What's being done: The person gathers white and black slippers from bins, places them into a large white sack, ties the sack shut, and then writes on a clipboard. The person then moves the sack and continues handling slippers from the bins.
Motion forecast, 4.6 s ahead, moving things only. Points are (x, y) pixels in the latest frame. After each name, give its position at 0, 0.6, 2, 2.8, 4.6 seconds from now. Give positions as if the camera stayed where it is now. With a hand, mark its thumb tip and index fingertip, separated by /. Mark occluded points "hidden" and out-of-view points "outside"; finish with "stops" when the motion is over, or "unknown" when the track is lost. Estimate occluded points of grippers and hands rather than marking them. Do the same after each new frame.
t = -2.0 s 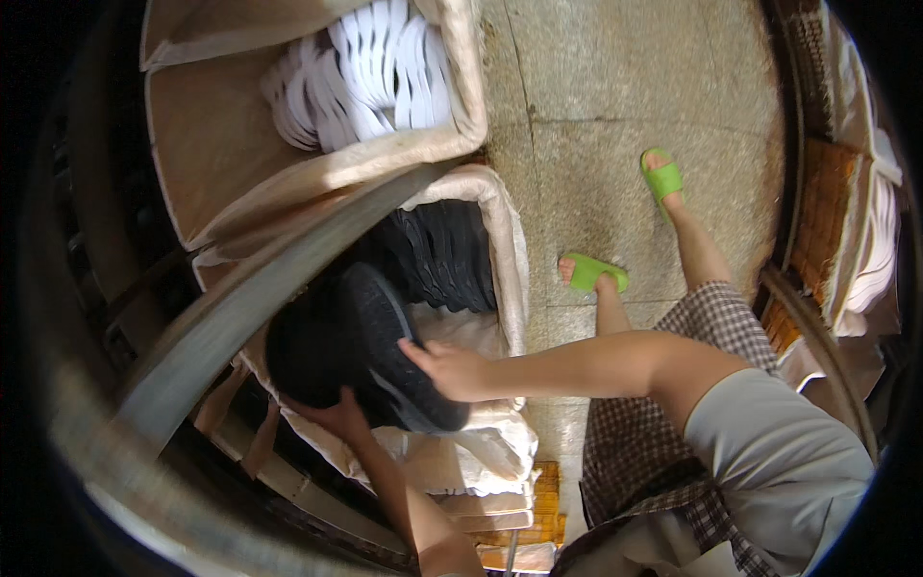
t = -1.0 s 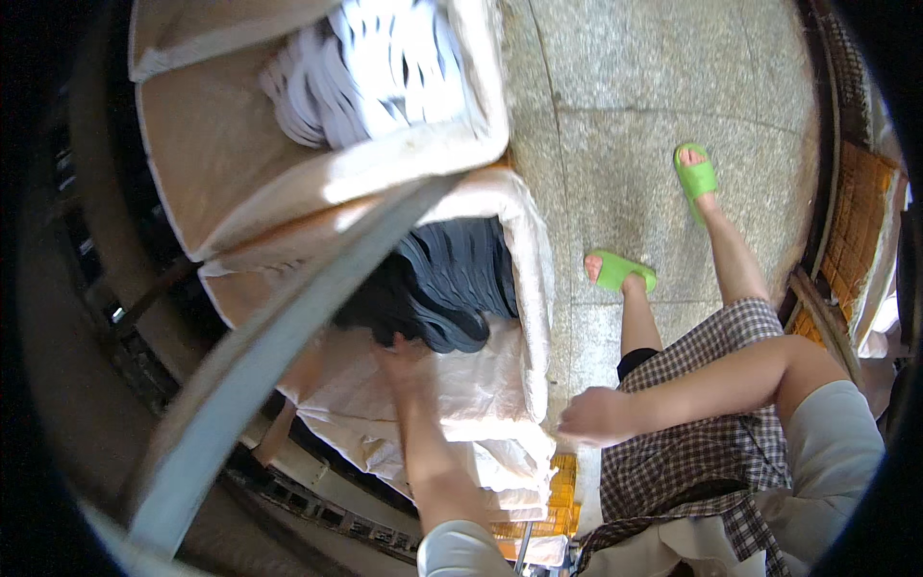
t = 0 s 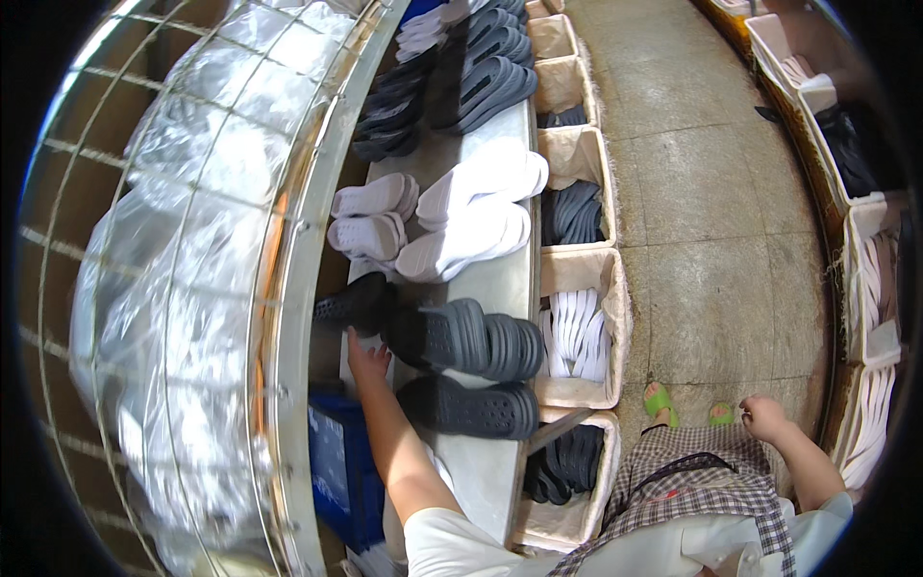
stack of three black slipper soles: (356, 306) (354, 329) (658, 505) (631, 539) (605, 545)
left hand: (346, 328)/(364, 338) (346, 341)/(358, 337) (598, 515)/(590, 476) (610, 513)/(641, 497) (576, 527)/(585, 491)
right hand: (749, 420)/(747, 413) (734, 413)/(735, 406) (699, 516)/(680, 456) (675, 503)/(642, 516) outside/(668, 524)

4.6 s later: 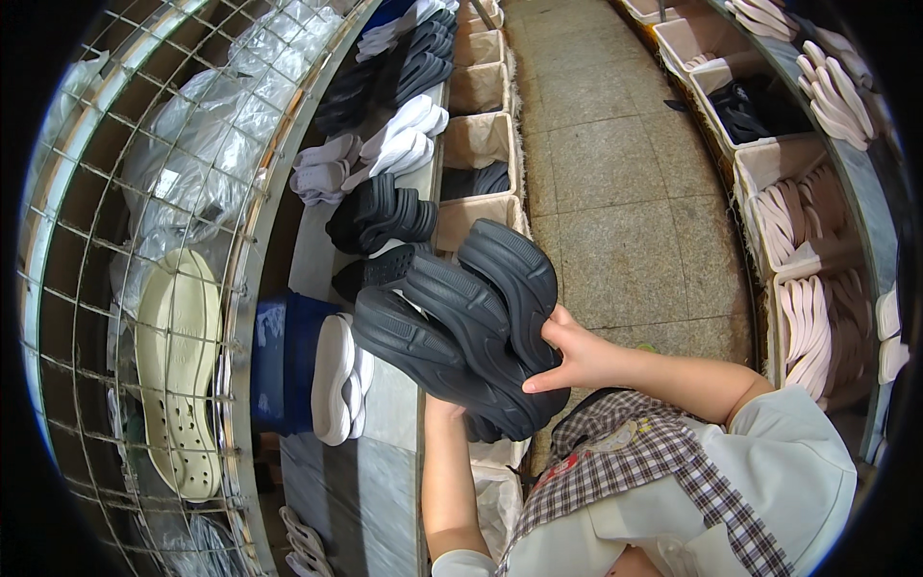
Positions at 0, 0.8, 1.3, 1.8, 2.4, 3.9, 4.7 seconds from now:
stack of three black slipper soles: (469, 332) (469, 329) (479, 329) (504, 339) (503, 335) (569, 286) (563, 290)
left hand: (452, 344)/(460, 320) (440, 340)/(451, 311) (460, 343)/(465, 317) (473, 350)/(480, 321) (487, 340)/(500, 319) (464, 329)/(486, 291) (444, 254)/(413, 271)
right hand: (528, 394)/(536, 335) (536, 390)/(542, 337) (543, 384)/(542, 331) (561, 303)/(529, 287) (575, 343)/(551, 313) (612, 275)/(571, 278) (594, 271)/(568, 270)

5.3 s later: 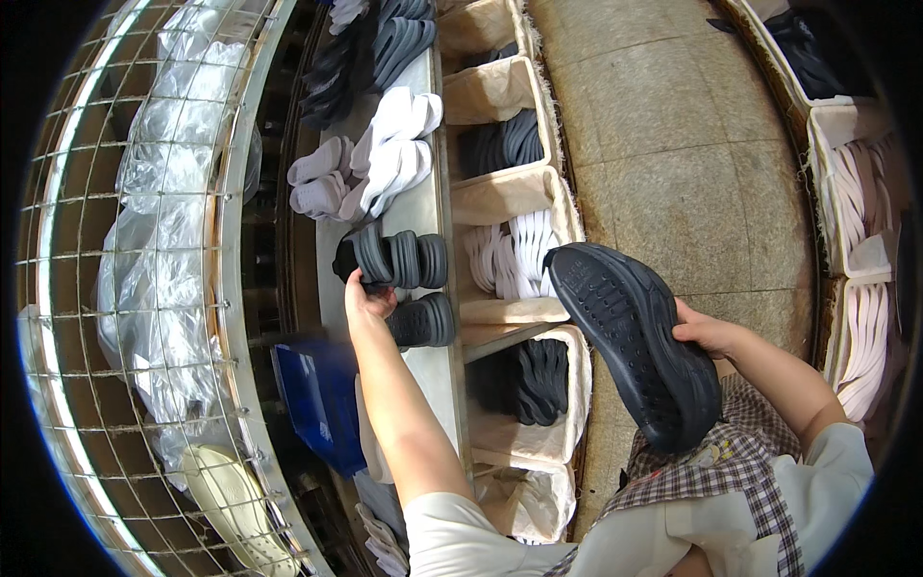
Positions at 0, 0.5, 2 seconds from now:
stack of three black slipper soles: (639, 346) (637, 345) (664, 474)
stack of black slipper soles: (371, 257) (565, 357) (617, 502)
left hand: (357, 266)/(374, 269) (532, 380)/(520, 343) (590, 539)/(591, 513)
right hand: (671, 332)/(652, 295) (637, 314)/(619, 287) (624, 450)/(646, 454)

